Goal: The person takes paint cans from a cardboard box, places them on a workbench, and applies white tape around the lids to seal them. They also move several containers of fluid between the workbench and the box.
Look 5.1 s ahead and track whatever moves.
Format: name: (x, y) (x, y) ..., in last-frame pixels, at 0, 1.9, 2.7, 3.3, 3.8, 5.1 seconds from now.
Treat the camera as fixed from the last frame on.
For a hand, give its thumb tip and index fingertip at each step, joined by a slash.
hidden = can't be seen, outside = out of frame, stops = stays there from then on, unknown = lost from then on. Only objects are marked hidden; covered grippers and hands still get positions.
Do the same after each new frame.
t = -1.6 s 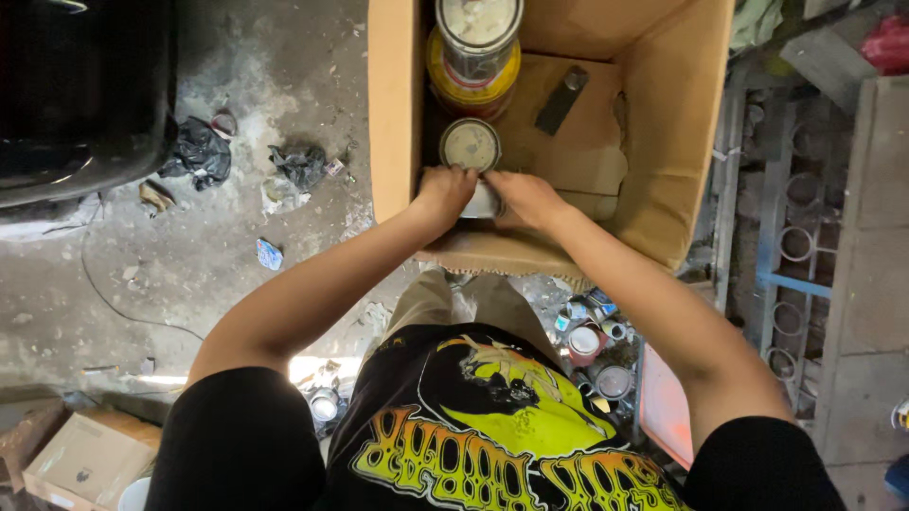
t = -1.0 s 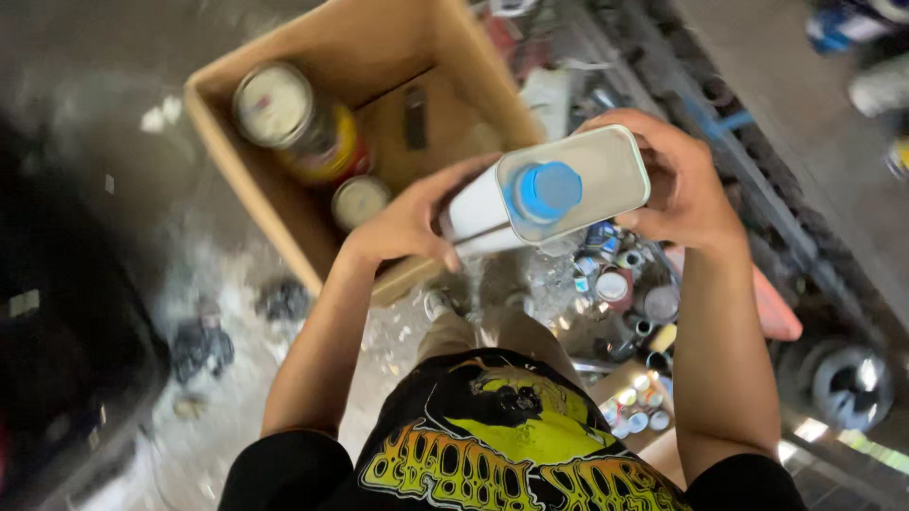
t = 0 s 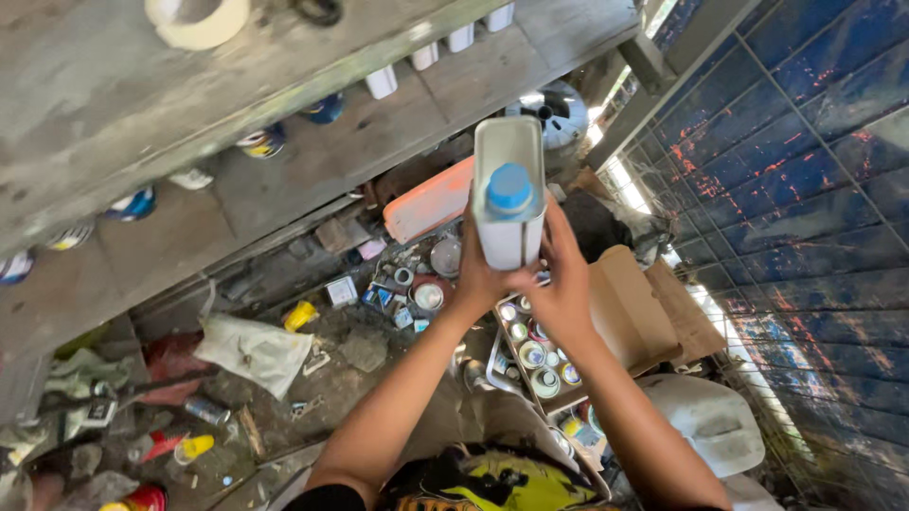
left hand: (541, 261)/(485, 197) (500, 229)/(493, 214) (350, 449)/(317, 450) outside outside outside
right hand: (502, 277)/(540, 193) (549, 4)/outside (368, 403)/(346, 387) outside outside outside/(248, 467)

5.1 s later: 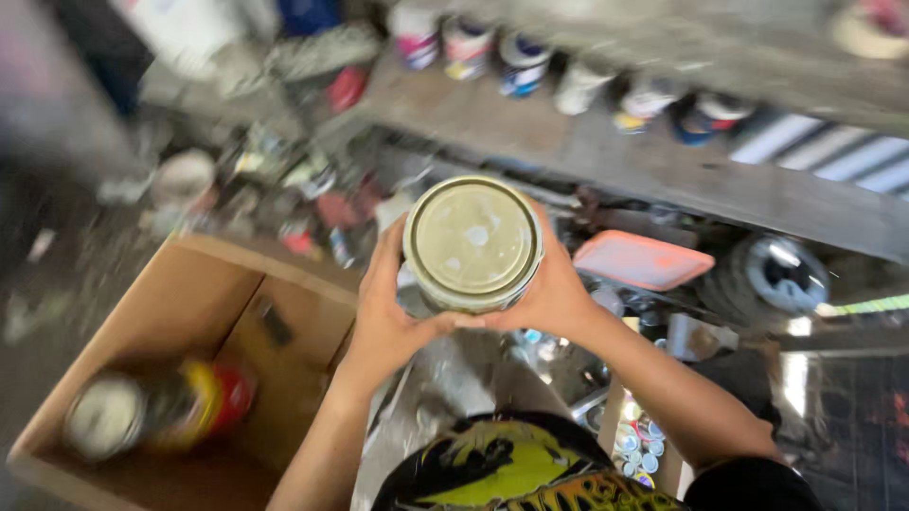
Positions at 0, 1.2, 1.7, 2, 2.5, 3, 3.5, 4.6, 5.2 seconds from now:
black and yellow paint can with metal lid: (473, 247) outside outside outside outside outside outside outside outside
roll of white masking tape: (872, 28) (872, 28) (883, 1) outside (762, 87) (745, 120) (758, 146) outside outside
left hand: (471, 314)/(409, 209) (701, 8)/outside outside (706, 55)/(707, 27) (724, 135)/(729, 93) (700, 144)/(702, 123) (696, 113)/(698, 73) outside outside
right hand: (475, 316)/(499, 192) (722, 34)/outside (831, 47)/(854, 22) (862, 91)/(880, 75) (709, 161)/(724, 154) (708, 168)/(726, 165) (733, 188)/(738, 180) outside outside

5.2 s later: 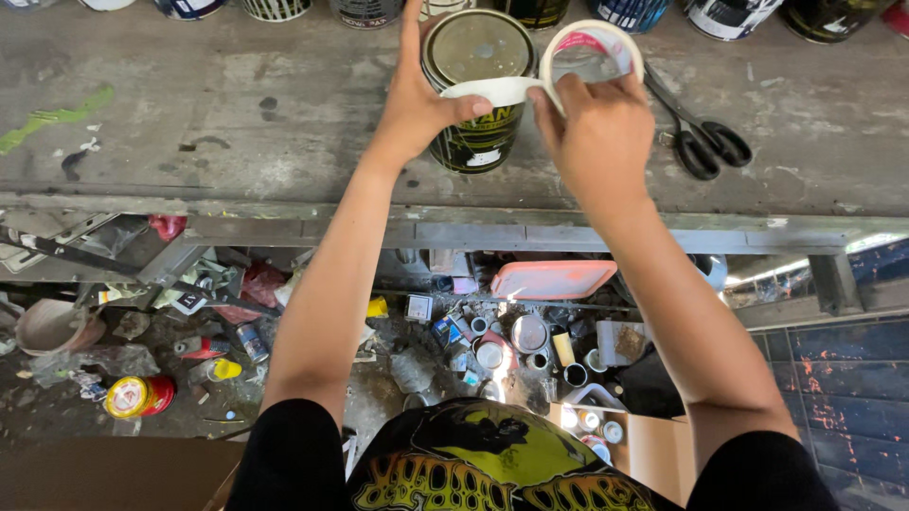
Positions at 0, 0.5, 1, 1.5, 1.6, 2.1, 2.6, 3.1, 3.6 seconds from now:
black and yellow paint can with metal lid: (477, 89) (475, 104) (478, 109) (470, 97) (471, 94) stops
roll of white masking tape: (591, 67) (604, 65) (592, 79) (598, 80) (603, 64) (588, 67) (589, 87) (594, 53) (581, 96)
left hand: (490, 109)/outside (462, 128)/outside (519, 153)/(374, 58) (500, 116)/(386, 2) (495, 118)/(390, 2) (499, 130)/(364, 37) (511, 114)/(392, 7) (496, 125)/outside (518, 107)/(387, 4)
right hand: (533, 94)/(563, 107) (544, 120)/(575, 109) (536, 115)/(571, 114) (542, 132)/(573, 125) (540, 110)/(576, 108) (526, 105)/(564, 102) (539, 149)/(570, 131) (534, 101)/(578, 96) (543, 146)/(572, 128)

